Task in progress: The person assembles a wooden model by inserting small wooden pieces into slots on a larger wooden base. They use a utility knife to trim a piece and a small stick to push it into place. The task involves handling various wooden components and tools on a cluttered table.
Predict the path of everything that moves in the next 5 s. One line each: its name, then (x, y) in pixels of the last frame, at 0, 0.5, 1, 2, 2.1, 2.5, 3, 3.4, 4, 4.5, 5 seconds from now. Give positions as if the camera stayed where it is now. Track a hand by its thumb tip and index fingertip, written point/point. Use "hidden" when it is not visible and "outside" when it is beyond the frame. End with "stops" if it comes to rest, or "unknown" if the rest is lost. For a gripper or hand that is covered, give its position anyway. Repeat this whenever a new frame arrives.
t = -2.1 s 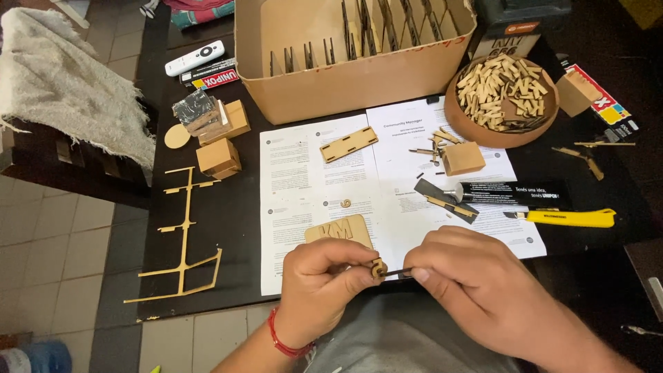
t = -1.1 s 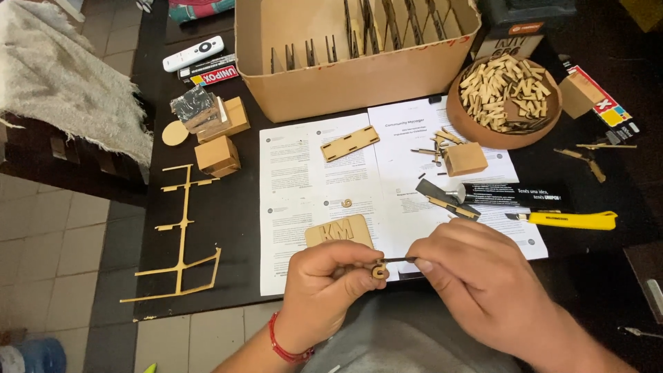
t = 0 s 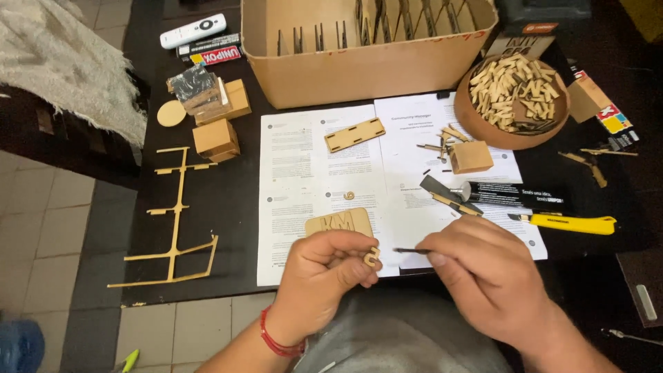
thin wooden stick: (413, 251) (366, 246) (364, 236) (355, 264) (357, 262) (357, 268) (355, 268) (358, 272) (360, 272) (367, 273) (360, 277)
small wooden number 5: (371, 256) hidden hidden (337, 240) (336, 239) (336, 237) (335, 237) (336, 237) (337, 238) (331, 231) (337, 240)
left hand: (369, 266)/(370, 244) (320, 258)/(320, 249) (335, 243)/(332, 242) (334, 244)/(333, 236) (334, 243)/(333, 236) (329, 243)/(333, 237) (329, 237)/(331, 237) (329, 235)/(331, 234) (331, 234)/(329, 237) (323, 240)/(325, 238) (327, 235)/(331, 235)
right hand: (434, 253)/(420, 252) (381, 245)/(369, 244) (378, 230)/(361, 234) (364, 254)/(356, 262) (366, 252)/(359, 262) (367, 253)/(365, 266) (361, 248)/(366, 266) (363, 252)/(369, 268) (364, 253)/(370, 269) (371, 254)/(376, 270) (365, 256)/(371, 272)

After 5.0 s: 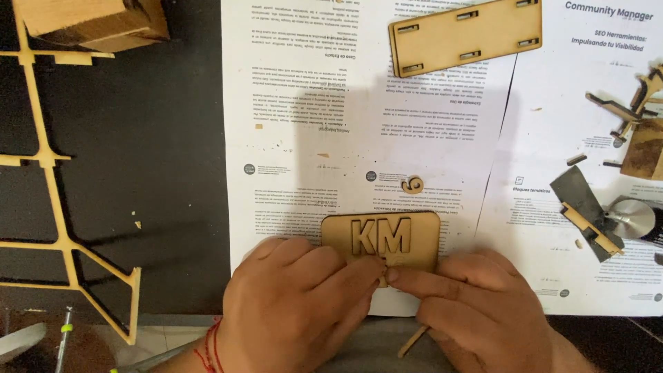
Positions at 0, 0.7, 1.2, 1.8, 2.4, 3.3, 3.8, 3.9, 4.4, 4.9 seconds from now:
thin wooden stick: (413, 341) (440, 341) (424, 336) (429, 339) (414, 342) (424, 339) (474, 315) (476, 288) (423, 288) (392, 260)
left hand: (368, 267)/(376, 270) (371, 279)/(378, 269) (371, 263)/(377, 270) (376, 275)/(378, 265) (377, 271)/(377, 268) (367, 268)/(377, 269) (358, 292)/(364, 288) (347, 295)/(349, 302) (361, 319)/(369, 319) (378, 322)/(372, 316)
right hand: (432, 317)/(425, 319) (458, 322)/(445, 325) (447, 317)/(435, 322) (451, 317)/(438, 323) (431, 312)/(428, 320) (442, 312)/(434, 322) (486, 309)/(468, 288) (492, 298)/(482, 281) (445, 293)/(437, 284) (405, 280)/(395, 264)

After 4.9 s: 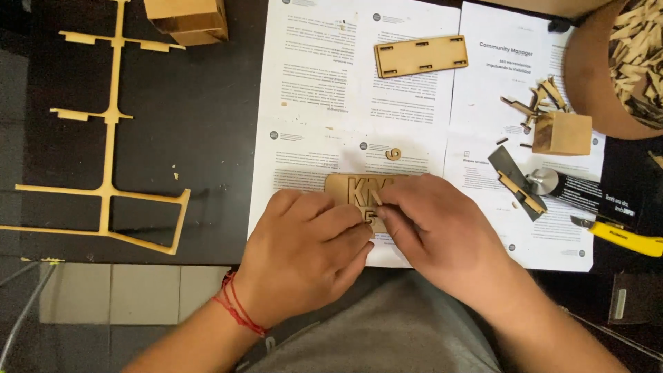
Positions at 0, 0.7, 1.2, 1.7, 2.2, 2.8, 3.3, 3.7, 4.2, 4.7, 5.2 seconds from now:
thin wooden stick: (377, 199) (363, 192) (370, 194) (430, 234) (421, 244) (421, 244) (512, 263) (556, 241) (557, 228) (539, 224) (498, 236)
wooden plaque with KM letters: (367, 203) (365, 202) (365, 200) (369, 204) (371, 202) (370, 202) (398, 208) stops
left hand: (369, 238)/(364, 234) (365, 232)/(359, 230) (362, 221)/(362, 214) (363, 222)/(369, 213) (367, 222)/(372, 203) (363, 219)/(372, 206) (369, 234)/(367, 232) (515, 185)/(484, 211) (599, 199)/(597, 200) (647, 152)/(637, 155) (403, 162)/(393, 166)
right hand: (387, 213)/(379, 203) (377, 204)/(373, 202) (384, 205)/(378, 199) (439, 237)/(432, 228) (433, 244)/(422, 239) (437, 246)/(427, 241) (531, 265)/(515, 257) (573, 255)/(562, 253) (571, 256)/(556, 255) (543, 247)/(535, 254) (501, 259)/(502, 261)

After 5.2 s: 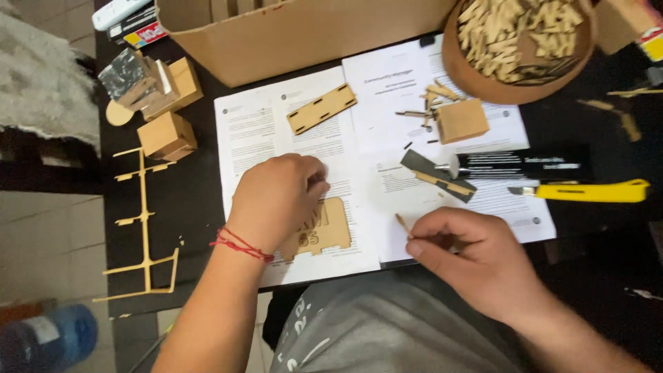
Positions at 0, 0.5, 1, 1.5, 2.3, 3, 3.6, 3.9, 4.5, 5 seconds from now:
thin wooden stick: (404, 226) (409, 262) (358, 272) (355, 281) (355, 290) (366, 294) (369, 298) (377, 292) (377, 285) (373, 282)
small wooden number 6: hidden (315, 191) (323, 255) (333, 263) (333, 266) (341, 272) (349, 276) (344, 276) (346, 280) (344, 273)
left hand: (318, 189)/(311, 194) (313, 200)/(314, 192) (322, 276)/(317, 245) (333, 288)/(327, 259) (340, 288)/(321, 262) (352, 295)/(330, 271) (361, 299)/(340, 276) (355, 297)/(336, 274) (350, 300)/(345, 274) (344, 288)/(350, 253)
right hand: (411, 245)/(415, 246) (415, 268)/(406, 279) (367, 284)/(369, 281) (371, 286)/(371, 286) (376, 298)/(368, 295) (390, 308)/(384, 303) (395, 301)/(387, 319) (403, 293)/(399, 313) (402, 290)/(395, 307) (399, 283)/(390, 303)

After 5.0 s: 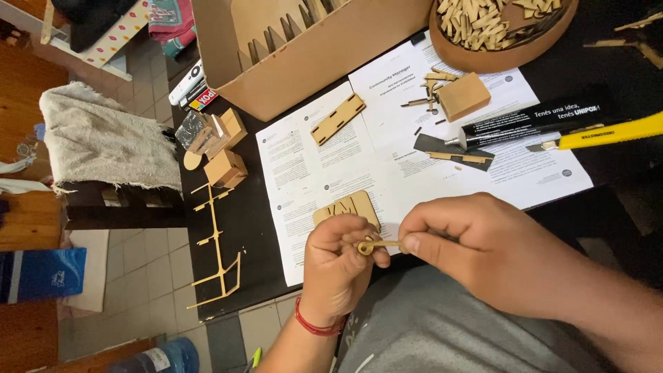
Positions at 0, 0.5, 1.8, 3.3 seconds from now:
thin wooden stick: (384, 243) (383, 236) (388, 242) (384, 222)
small wooden number 6: (366, 247) (363, 247) (368, 248) (365, 229)
left hand: (360, 253)/(364, 225) (359, 255)/(356, 217) (362, 252)/(354, 237) (360, 241)/(356, 228)
right hand: (406, 241)/(404, 262) (402, 233)/(405, 253) (407, 238)/(406, 250) (401, 222)/(402, 237)

